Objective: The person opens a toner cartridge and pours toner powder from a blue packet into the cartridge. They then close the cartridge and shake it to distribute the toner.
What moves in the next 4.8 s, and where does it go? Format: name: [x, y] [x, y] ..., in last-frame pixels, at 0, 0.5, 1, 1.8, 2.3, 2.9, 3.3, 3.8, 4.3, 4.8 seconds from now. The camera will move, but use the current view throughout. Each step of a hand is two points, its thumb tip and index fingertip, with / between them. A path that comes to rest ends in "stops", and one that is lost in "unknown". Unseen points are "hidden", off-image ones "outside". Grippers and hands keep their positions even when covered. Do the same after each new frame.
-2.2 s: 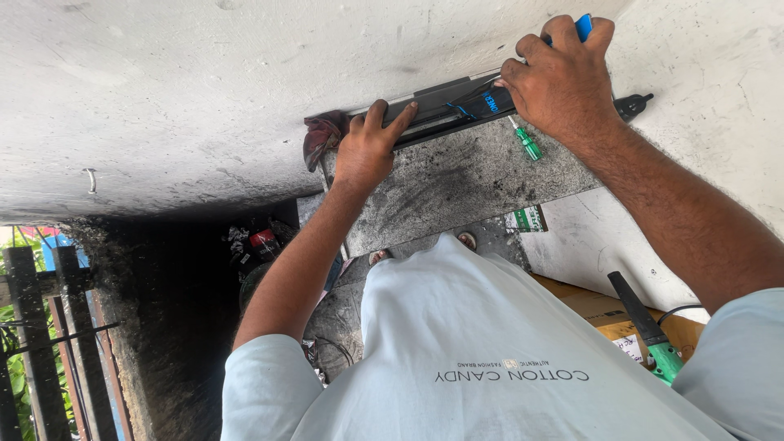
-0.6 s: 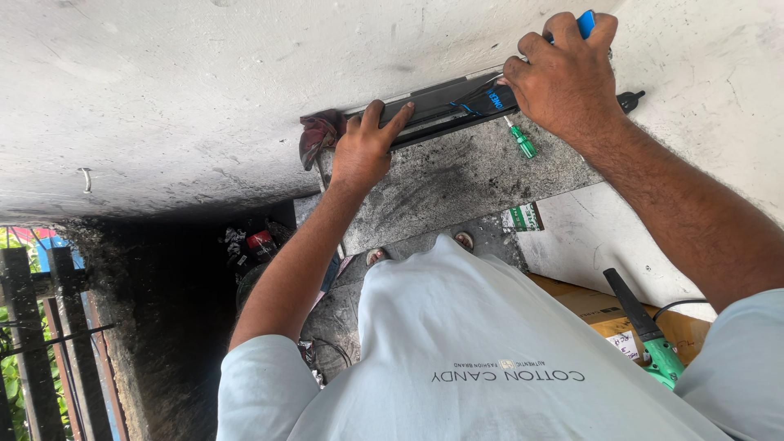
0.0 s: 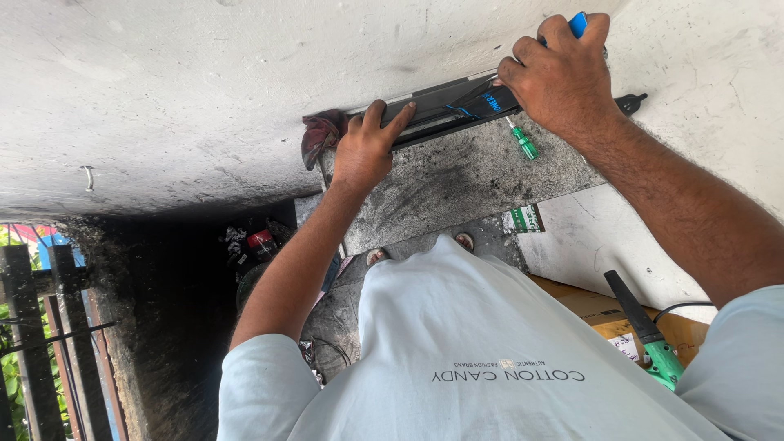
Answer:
blue and black toner packet: [491, 94] [490, 99] [495, 97] [512, 88] [507, 87] [510, 86] [513, 83] [520, 77] [530, 73] [536, 74]
right hand: [507, 82]/[517, 70] [499, 90]/[510, 67] [503, 85]/[509, 65] [558, 55]/[548, 15] [536, 63]/[559, 50] [544, 77]/[554, 54] [547, 66]/[558, 54] [570, 58]/[578, 52] [582, 52]/[583, 44] [583, 54]/[586, 44]

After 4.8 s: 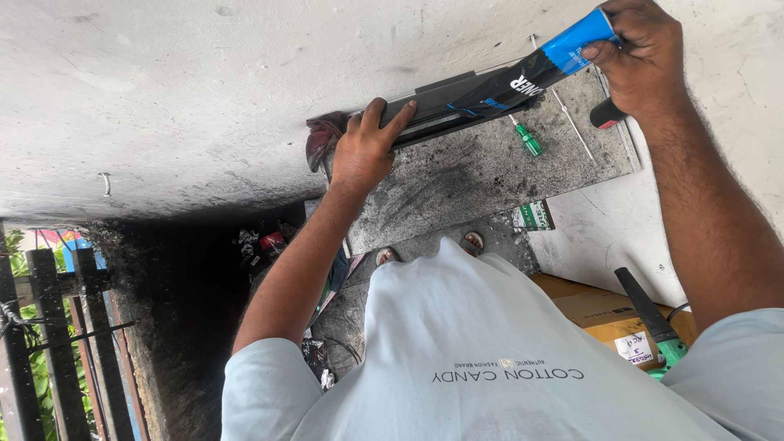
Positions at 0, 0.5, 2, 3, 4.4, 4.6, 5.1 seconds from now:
blue and black toner packet: [534, 72] [540, 76] [498, 89] [482, 89] [529, 66] [538, 64] [561, 69]
left hand: [383, 144]/[415, 102] [383, 143]/[414, 102] [385, 141]/[421, 99] [392, 141]/[411, 118] [387, 139]/[419, 93] stops
right hand: [582, 52]/[585, 41] [590, 60]/[596, 48] [543, 74]/[553, 67] [530, 72]/[538, 68] [588, 57]/[582, 60] [594, 61]/[583, 53] [585, 76]/[553, 66]

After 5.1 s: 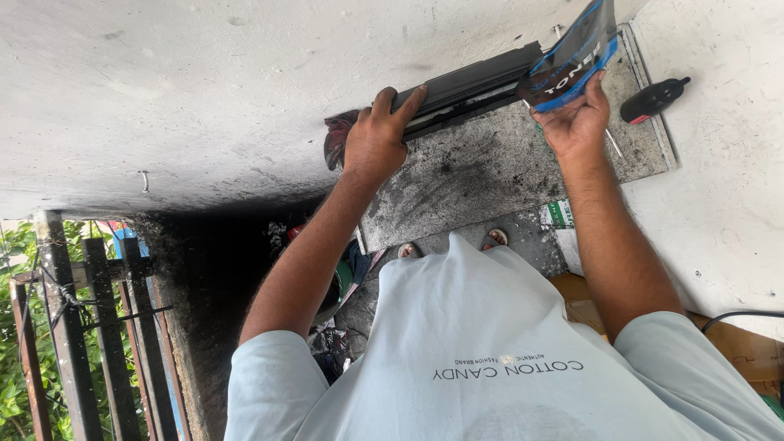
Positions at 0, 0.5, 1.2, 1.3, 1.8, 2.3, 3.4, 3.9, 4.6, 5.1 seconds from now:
black toner cartridge: [456, 96] [453, 92] [450, 104] [449, 104] [451, 104] [446, 106] [413, 102] [401, 108] [401, 103] [404, 96]
blue and black toner packet: [573, 64] [554, 88] [520, 105] [516, 97] [516, 100] [515, 98] [482, 122] stops
left hand: [391, 135]/[424, 86] [392, 140]/[417, 88] [400, 155]/[419, 104] [398, 154]/[418, 103] [400, 155]/[420, 104] [397, 159]/[412, 108] [361, 156]/[368, 96] [354, 165]/[353, 99] [350, 164]/[347, 101] [350, 156]/[343, 96]
right hand: [600, 70]/[567, 59] [554, 108]/[536, 102] [530, 99]/[508, 105] [529, 99]/[507, 102] [531, 90]/[511, 89] [541, 78]/[536, 79] [411, 155]/[422, 143] [381, 165]/[394, 150] [380, 167]/[392, 154] [376, 169]/[388, 155]

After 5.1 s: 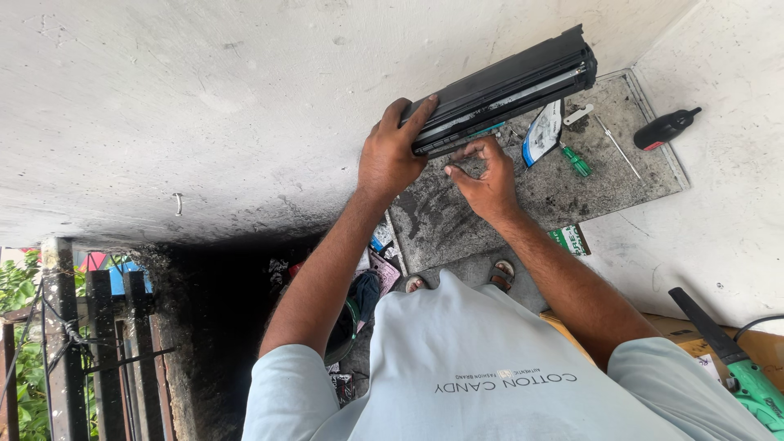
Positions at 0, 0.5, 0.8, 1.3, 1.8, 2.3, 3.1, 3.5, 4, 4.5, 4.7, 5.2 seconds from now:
black toner cartridge: [489, 94] [487, 94] [484, 95] [470, 119] [469, 119] [466, 114] [467, 104] [473, 102] [474, 111] [474, 122] [475, 128] [480, 125]
left hand: [426, 154]/[434, 94] [423, 156]/[433, 96] [421, 157]/[430, 97] [418, 178]/[423, 116] [418, 182]/[421, 119] [422, 180]/[420, 116] [424, 174]/[418, 112] [427, 173]/[421, 108] [424, 173]/[425, 112] [418, 182]/[425, 123] [415, 185]/[429, 126] [416, 182]/[435, 129]
right hand: [448, 167]/[463, 153] [454, 162]/[470, 149] [458, 164]/[472, 151] [460, 177]/[474, 162] [462, 177]/[477, 160] [462, 174]/[474, 155] [475, 156]/[491, 133] [484, 148]/[500, 134] [458, 180]/[472, 173] [457, 188]/[468, 178] [459, 188]/[471, 179] [466, 181]/[478, 173]

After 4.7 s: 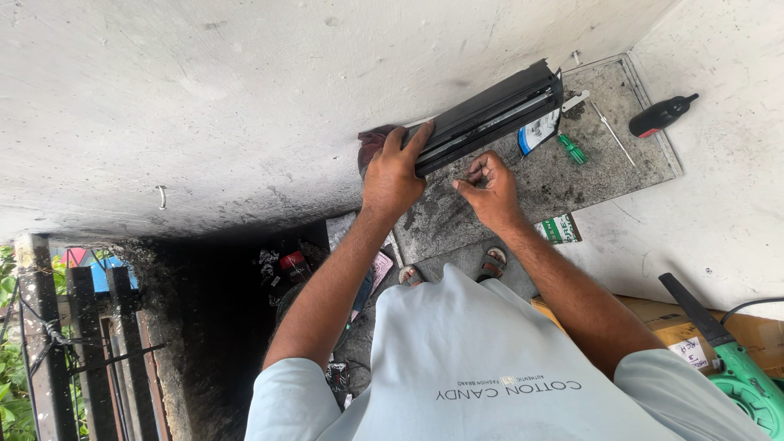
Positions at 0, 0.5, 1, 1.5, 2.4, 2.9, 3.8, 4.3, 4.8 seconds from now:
black toner cartridge: [475, 120] [480, 117] [486, 109] stops
left hand: [414, 179]/[429, 118] [415, 176]/[435, 122] [423, 168]/[443, 119] [425, 157]/[456, 118] [426, 150]/[457, 112] stops
right hand: [457, 180]/[469, 171] [465, 174]/[477, 165] [489, 165]/[513, 136] [492, 167]/[508, 137] [478, 175]/[492, 154] [470, 183]/[486, 162] [492, 161]/[506, 140] [493, 159]/[507, 141] [486, 166]/[496, 150]

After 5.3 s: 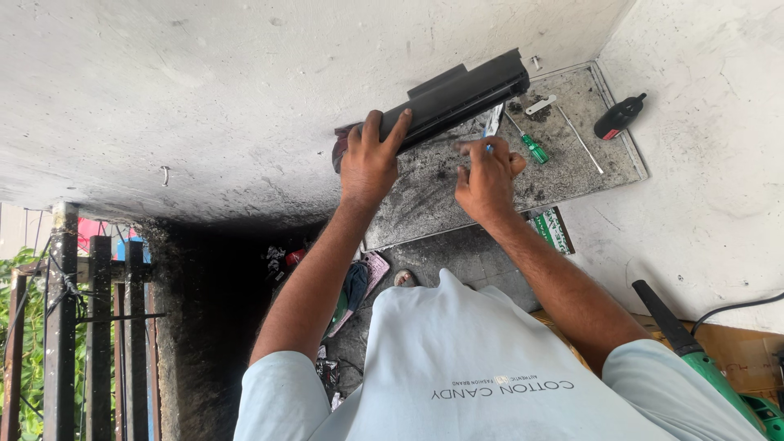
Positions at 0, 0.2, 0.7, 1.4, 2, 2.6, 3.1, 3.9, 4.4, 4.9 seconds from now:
black toner cartridge: [441, 107] [445, 108] [449, 109] [453, 108] [451, 107] [438, 113] [437, 117] stops
blue and black toner packet: [492, 123] [492, 123] [492, 123] [492, 123] [492, 123] [492, 123] [492, 123] [492, 123] [520, 56] [513, 100]
left hand: [383, 145]/[406, 111] [384, 141]/[411, 110] [385, 148]/[413, 109] [393, 153]/[415, 111] [402, 169]/[404, 109] [399, 175]/[393, 115] [401, 181]/[392, 121] [399, 177]/[387, 122] stops
right hand: [455, 169]/[463, 150] [443, 170]/[451, 159] [427, 172]/[431, 151] [459, 154]/[474, 140] [463, 154]/[479, 134] [466, 159]/[467, 146] [477, 144]/[483, 135] [546, 113]/[551, 85] [535, 103]/[527, 91] [523, 144]/[524, 142]

